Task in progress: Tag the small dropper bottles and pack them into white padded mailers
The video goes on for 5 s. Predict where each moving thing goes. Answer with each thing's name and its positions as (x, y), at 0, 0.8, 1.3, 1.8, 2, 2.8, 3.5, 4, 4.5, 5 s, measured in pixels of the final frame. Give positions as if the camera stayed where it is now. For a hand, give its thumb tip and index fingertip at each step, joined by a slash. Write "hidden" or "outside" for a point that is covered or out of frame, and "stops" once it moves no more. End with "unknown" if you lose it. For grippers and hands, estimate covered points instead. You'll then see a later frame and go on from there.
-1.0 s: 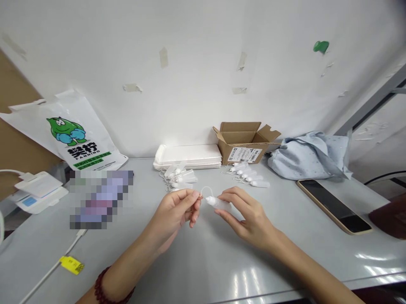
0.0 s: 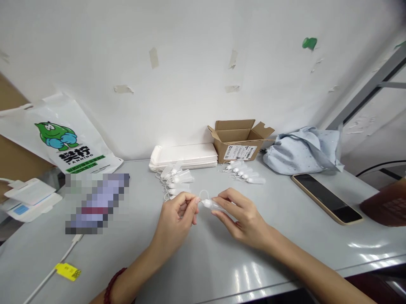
small translucent dropper bottle with white cap: (214, 205) (181, 181) (181, 179) hidden hidden hidden hidden hidden hidden hidden
small translucent dropper bottle with white cap: (256, 181) (258, 178) (258, 176) (250, 182) (233, 188) (223, 202) (220, 205) stops
left hand: (200, 199)/(198, 212) (173, 181)/(170, 193) (164, 183)/(165, 190) (176, 183)/(178, 183) (191, 194)/(192, 188) (200, 200)/(201, 207) (202, 199)/(202, 210) stops
right hand: (218, 213)/(210, 204) (234, 180)/(231, 176) (256, 179)/(253, 174) (251, 185)/(249, 184) (234, 190)/(233, 190) (226, 203)/(221, 203) (223, 206)/(218, 205) stops

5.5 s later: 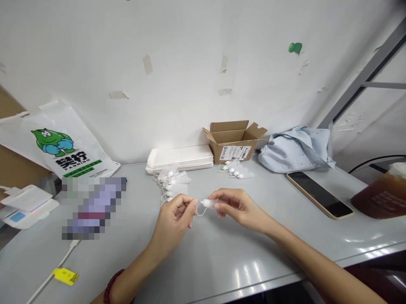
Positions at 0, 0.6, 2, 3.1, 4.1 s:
small translucent dropper bottle with white cap: (211, 203) (210, 205) (177, 194) hidden hidden
small translucent dropper bottle with white cap: (246, 175) (246, 175) (243, 173) (246, 177) (220, 203)
left hand: (197, 201)/(195, 214) (197, 201)/(195, 213) (166, 193)/(160, 206) (177, 190)/(178, 191) (210, 215)/(211, 224)
right hand: (214, 205)/(209, 205) (210, 207)/(206, 207) (241, 175)/(237, 169) (246, 179)/(242, 174) (220, 198)/(214, 203)

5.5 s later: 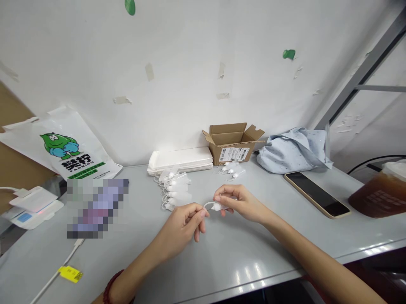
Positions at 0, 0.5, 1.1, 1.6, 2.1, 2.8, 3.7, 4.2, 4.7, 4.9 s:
small translucent dropper bottle with white cap: (221, 206) (221, 207) (218, 209) (217, 214) (217, 216) (181, 176) hidden hidden hidden hidden
small translucent dropper bottle with white cap: (239, 174) (239, 174) (239, 174) (239, 174) (239, 174) (240, 174) (240, 173) (216, 199) (224, 200) (224, 199)
left hand: (206, 211)/(206, 227) (206, 210)/(206, 226) (207, 214)/(206, 225) (209, 218)/(206, 230) (211, 220)/(208, 233) (174, 187)/(174, 193) (159, 180)/(160, 173) (201, 207)/(204, 199) (202, 205)/(203, 212) (203, 205)/(205, 212)
right hand: (215, 198)/(216, 204) (215, 199)/(216, 205) (212, 202)/(213, 209) (210, 204)/(211, 213) (210, 205)/(212, 215) (235, 171)/(234, 169) (236, 174)/(236, 173) (216, 193)/(214, 204) (219, 189)/(219, 200) (221, 188)/(220, 200)

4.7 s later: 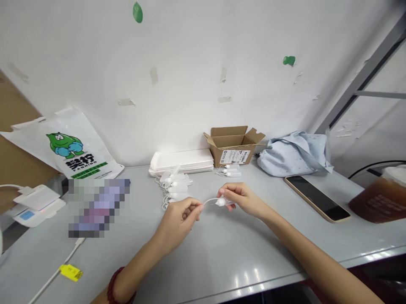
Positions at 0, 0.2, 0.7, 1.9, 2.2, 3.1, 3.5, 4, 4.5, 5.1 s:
small translucent dropper bottle with white cap: (225, 201) (225, 200) (219, 202) (213, 207) (214, 205) (212, 209) (218, 203) (215, 206) (213, 212) (215, 207)
left hand: (202, 206)/(203, 213) (203, 206)/(205, 214) (201, 200)/(203, 209) (202, 203)/(204, 215) (202, 203)/(204, 213) (208, 213)/(210, 223) (202, 202)/(203, 213) (203, 203)/(204, 215) (205, 207)/(205, 220) (203, 204)/(204, 216)
right hand: (220, 190)/(219, 201) (221, 189)/(220, 201) (214, 200)/(216, 205) (210, 206)/(209, 214) (212, 205)/(210, 213) (209, 208)/(208, 215) (216, 199)/(219, 212) (214, 203)/(216, 215) (210, 210)/(212, 221) (213, 203)/(214, 216)

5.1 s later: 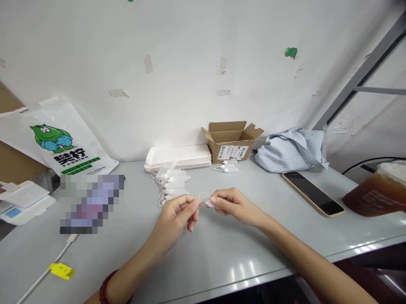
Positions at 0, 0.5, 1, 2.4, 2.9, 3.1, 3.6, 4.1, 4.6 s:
small translucent dropper bottle with white cap: (213, 203) (213, 203) (212, 208) (212, 204) (210, 207) (209, 208) (212, 199) (207, 193) (175, 177)
left hand: (200, 200)/(201, 212) (200, 200)/(201, 212) (202, 202)/(202, 215) (200, 200)/(201, 214) (202, 205)/(201, 218) (204, 206)/(203, 219) (200, 200)/(204, 205) (191, 194)/(191, 201) (164, 178)/(164, 183)
right hand: (211, 199)/(212, 212) (212, 197)/(211, 211) (208, 204)/(211, 217) (210, 197)/(212, 213) (207, 204)/(212, 216) (205, 207)/(209, 216) (212, 200)/(212, 208) (218, 186)/(215, 192) (234, 173)/(228, 168)

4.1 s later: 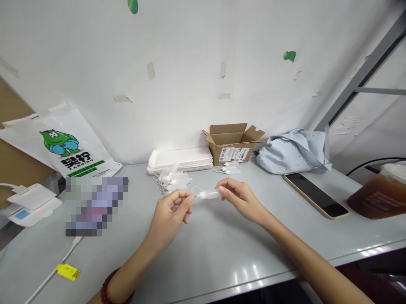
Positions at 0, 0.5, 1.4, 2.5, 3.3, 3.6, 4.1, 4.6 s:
small translucent dropper bottle with white cap: (209, 195) (177, 179) hidden hidden hidden hidden hidden hidden
small translucent dropper bottle with white cap: (233, 172) (235, 171) (222, 180) (214, 193) (213, 195) (213, 200) (212, 203) (214, 197)
left hand: (193, 196)/(193, 203) (166, 180)/(166, 185) (196, 209)/(202, 194) (196, 201)/(202, 200) (198, 203)/(204, 210) (201, 209)/(201, 226) (201, 212)/(198, 232) (204, 209)/(207, 213)
right hand: (219, 187)/(217, 193) (235, 174)/(230, 169) (224, 180)/(222, 182) (220, 189)/(213, 192) (218, 191)/(213, 196) (217, 192)/(214, 199) (213, 198)/(213, 205) (217, 195)/(212, 196)

